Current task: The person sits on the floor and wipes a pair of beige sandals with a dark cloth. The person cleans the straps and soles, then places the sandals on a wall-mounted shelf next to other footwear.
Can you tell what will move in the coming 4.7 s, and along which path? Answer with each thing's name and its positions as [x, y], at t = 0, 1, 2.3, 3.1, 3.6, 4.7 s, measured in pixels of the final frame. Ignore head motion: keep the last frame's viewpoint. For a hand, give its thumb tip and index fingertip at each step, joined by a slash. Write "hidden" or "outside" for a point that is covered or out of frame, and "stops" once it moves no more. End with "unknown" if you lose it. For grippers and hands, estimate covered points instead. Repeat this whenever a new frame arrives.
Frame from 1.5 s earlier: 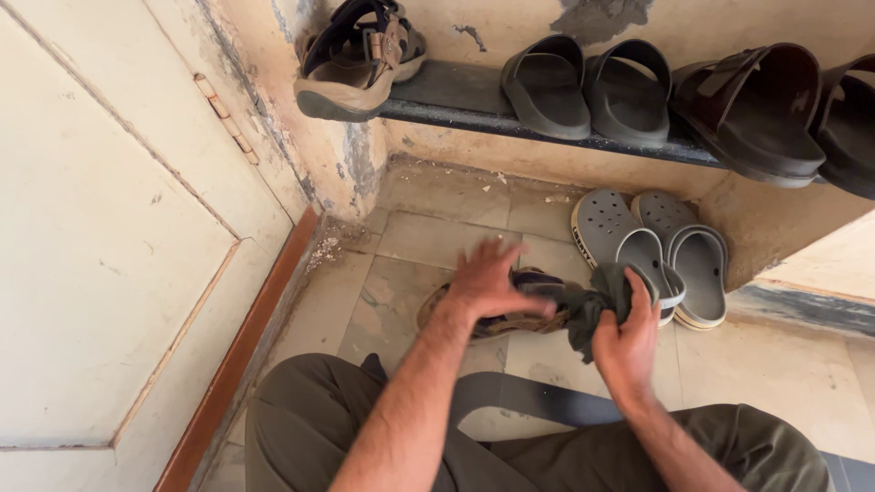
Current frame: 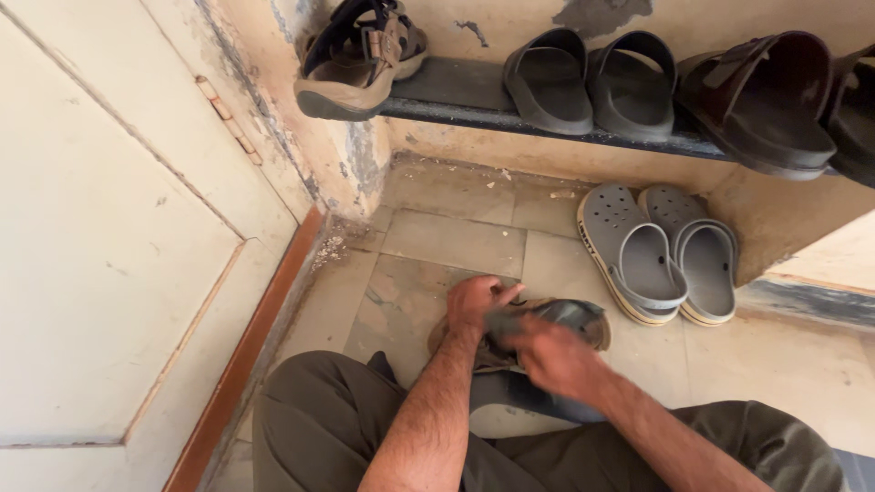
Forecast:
beige strapped sandal: [517, 333] [515, 335] [526, 364] [516, 330] [507, 312] [501, 303]
dark cloth: [547, 324] [498, 297] [564, 354] [577, 341] [594, 340] [574, 342]
left hand: [520, 293]/[500, 297] [443, 264]/[442, 275] [530, 396]/[524, 312] [497, 348]/[540, 304] [509, 354]/[535, 282] [534, 345]/[528, 273]
right hand: [525, 355]/[502, 337] [511, 326]/[478, 304] [573, 356]/[557, 340] [602, 361]/[581, 360] [561, 328]/[550, 286] [598, 343]/[591, 320]

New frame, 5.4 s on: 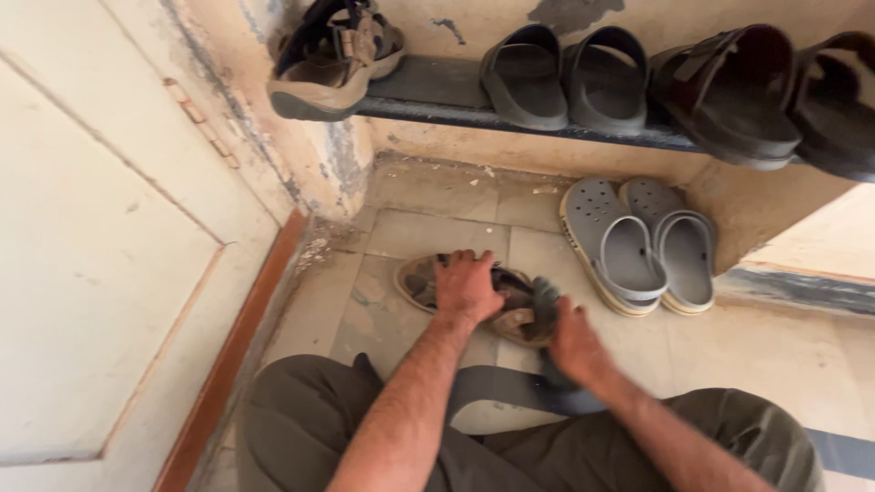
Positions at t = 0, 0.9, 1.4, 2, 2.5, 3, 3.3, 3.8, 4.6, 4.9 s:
dark cloth: [550, 328] [547, 328] [573, 303] [501, 366] [517, 322] [526, 299] [525, 342] [528, 376] [516, 380] [566, 310]
left hand: [509, 297]/[491, 254] [501, 281]/[480, 256] [517, 323]/[494, 254] [505, 287]/[474, 262] [476, 271]/[469, 270] [474, 269]/[469, 271] [474, 264]/[465, 273] [468, 256]/[440, 235] [478, 276]/[464, 268] [511, 307]/[470, 298]
right hand: [555, 327]/[560, 301] [538, 346]/[546, 324] [568, 282]/[588, 275] [520, 358]/[527, 340] [510, 336]/[527, 310] [527, 329]/[528, 311] [547, 339]/[550, 330] [543, 396]/[531, 397] [500, 391]/[520, 382] [555, 308]/[578, 292]

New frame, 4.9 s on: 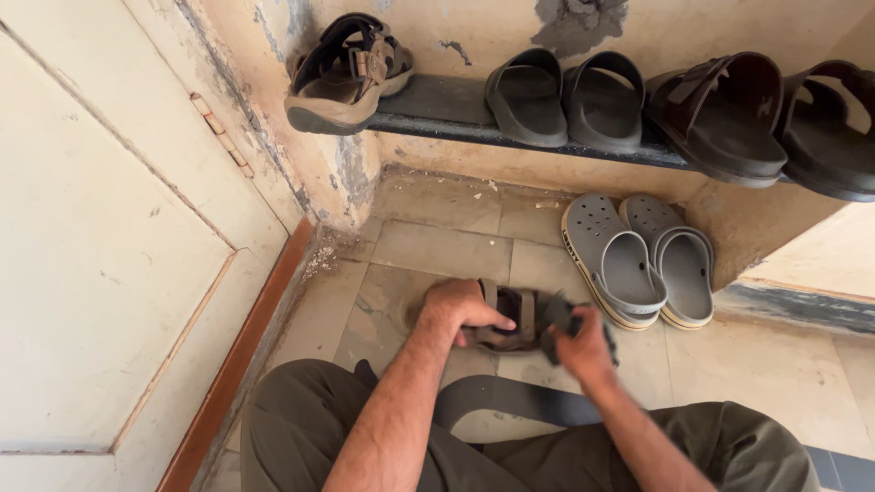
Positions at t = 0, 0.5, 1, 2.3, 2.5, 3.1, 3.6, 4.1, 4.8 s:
beige strapped sandal: [492, 316] [498, 321] [487, 320] [497, 326] [495, 324] [504, 327] [504, 288] [485, 273] [462, 279]
dark cloth: [563, 328] [593, 317] [521, 273] [507, 338] [520, 320] [547, 283] [545, 283] [568, 242] [547, 315]
left hand: [509, 323]/[470, 314] [503, 345]/[490, 283] [499, 344]/[481, 292] [484, 333]/[472, 310] [489, 337]/[472, 317] [507, 351]/[511, 302] [507, 318]/[481, 290] [497, 269]/[477, 269] [484, 277]/[455, 273]
right hand: [553, 326]/[576, 311] [552, 305]/[585, 282] [513, 288]/[525, 268] [505, 372]/[521, 353] [526, 342]/[536, 339] [540, 286]/[553, 273] [560, 317]/[556, 276] [555, 277]/[558, 252] [500, 362]/[533, 266]

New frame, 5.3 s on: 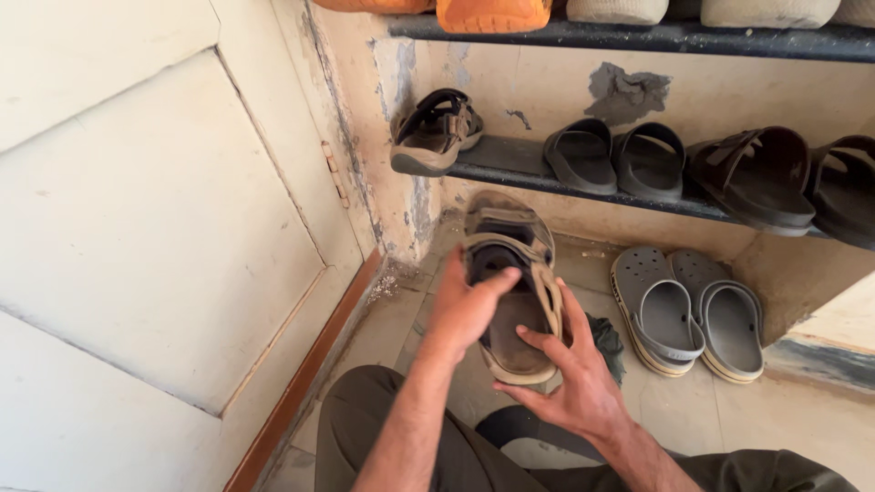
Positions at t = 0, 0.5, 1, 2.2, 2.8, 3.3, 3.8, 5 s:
beige strapped sandal: [514, 284] [517, 192] [507, 137] [519, 129] stops
left hand: [513, 272]/[483, 241] [487, 160]/[482, 159] [472, 159]/[436, 104] [524, 167]/[504, 106] [559, 98]/[530, 0] [634, 67]/outside [651, 55]/outside [633, 53]/outside
right hand: [499, 389]/[520, 331] [488, 297]/[516, 245] [482, 189]/[555, 123] [592, 182]/[602, 148] [845, 60]/outside outside [786, 62]/outside [710, 42]/outside

